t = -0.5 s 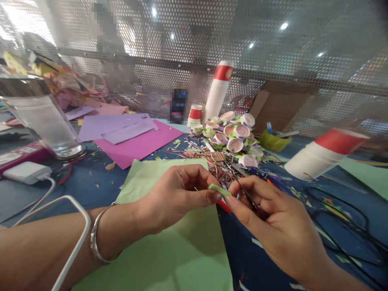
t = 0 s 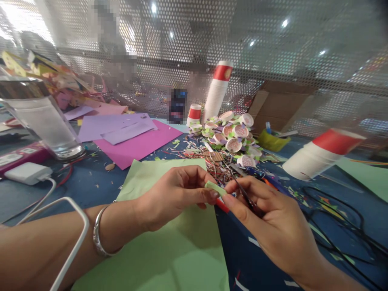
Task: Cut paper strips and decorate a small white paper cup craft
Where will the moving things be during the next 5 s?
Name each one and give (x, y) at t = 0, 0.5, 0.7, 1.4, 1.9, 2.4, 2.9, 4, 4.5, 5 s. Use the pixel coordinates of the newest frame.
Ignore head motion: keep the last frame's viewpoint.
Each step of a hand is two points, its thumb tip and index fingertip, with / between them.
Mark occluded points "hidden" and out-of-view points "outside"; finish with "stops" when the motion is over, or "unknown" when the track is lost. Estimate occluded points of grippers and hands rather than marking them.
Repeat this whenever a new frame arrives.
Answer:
small green paper piece: (215, 188) (212, 189) (211, 188) (212, 189) (211, 188) (208, 186) (206, 186) (211, 187) (203, 170) (203, 167)
small dark metal snips: (247, 199) (244, 197) (242, 197) (241, 199) (239, 198) (234, 202) (235, 201) (241, 193) (237, 196) (237, 198)
left hand: (229, 194)/(214, 191) (219, 197)/(214, 192) (224, 193)/(213, 192) (229, 192)/(210, 184) (231, 193)/(204, 181) (220, 186)/(196, 177) (220, 186)/(203, 178) (216, 183)/(206, 185) (210, 172)/(196, 168) (209, 169)/(195, 161)
right hand: (222, 194)/(224, 198) (224, 190)/(222, 199) (221, 192)/(220, 198) (221, 195)/(217, 198) (217, 196)/(217, 194) (225, 199)/(214, 187) (223, 198)/(215, 188) (219, 190)/(218, 191) (230, 178)/(218, 198) (231, 180)/(218, 207)

